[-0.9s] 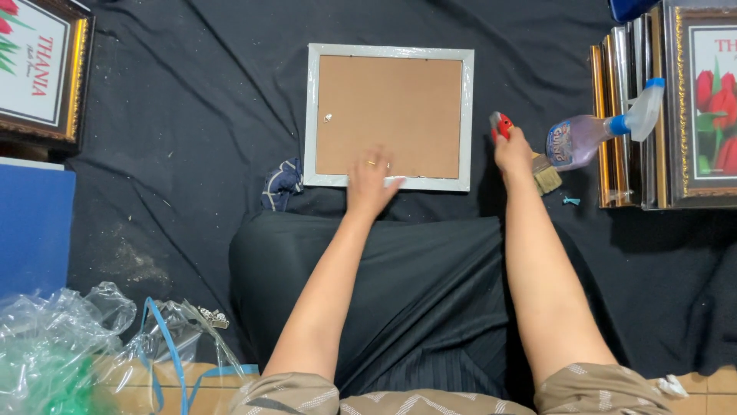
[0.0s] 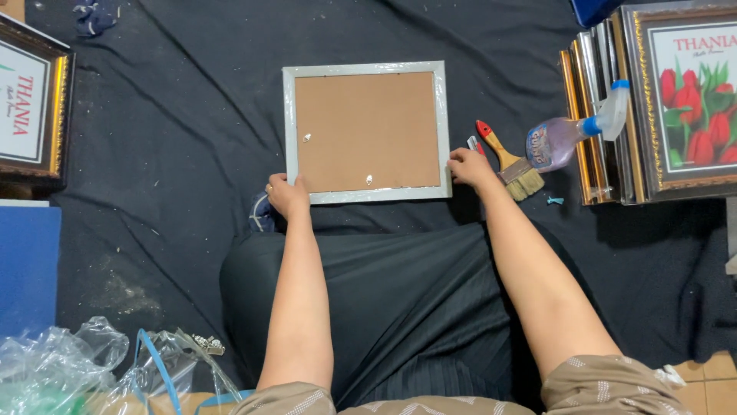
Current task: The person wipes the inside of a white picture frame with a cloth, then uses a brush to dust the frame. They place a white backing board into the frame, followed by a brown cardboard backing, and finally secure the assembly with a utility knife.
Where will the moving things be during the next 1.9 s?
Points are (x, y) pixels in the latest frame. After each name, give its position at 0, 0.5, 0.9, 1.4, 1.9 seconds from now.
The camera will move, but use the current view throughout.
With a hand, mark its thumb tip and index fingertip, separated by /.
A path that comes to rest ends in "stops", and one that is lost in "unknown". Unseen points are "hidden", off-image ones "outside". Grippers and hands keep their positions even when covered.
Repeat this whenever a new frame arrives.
dark blue patterned cloth: (263, 213) (271, 198) (300, 173) (345, 192) (276, 196)
left hand: (300, 178)/(284, 179) (265, 204)/(259, 189) (299, 174)/(287, 167) (279, 168)/(283, 166) (272, 174)/(288, 177)
right hand: (449, 162)/(449, 157) (488, 144)/(487, 141) (394, 166)/(382, 151) (368, 215)/(355, 204) (301, 208)/(288, 203)

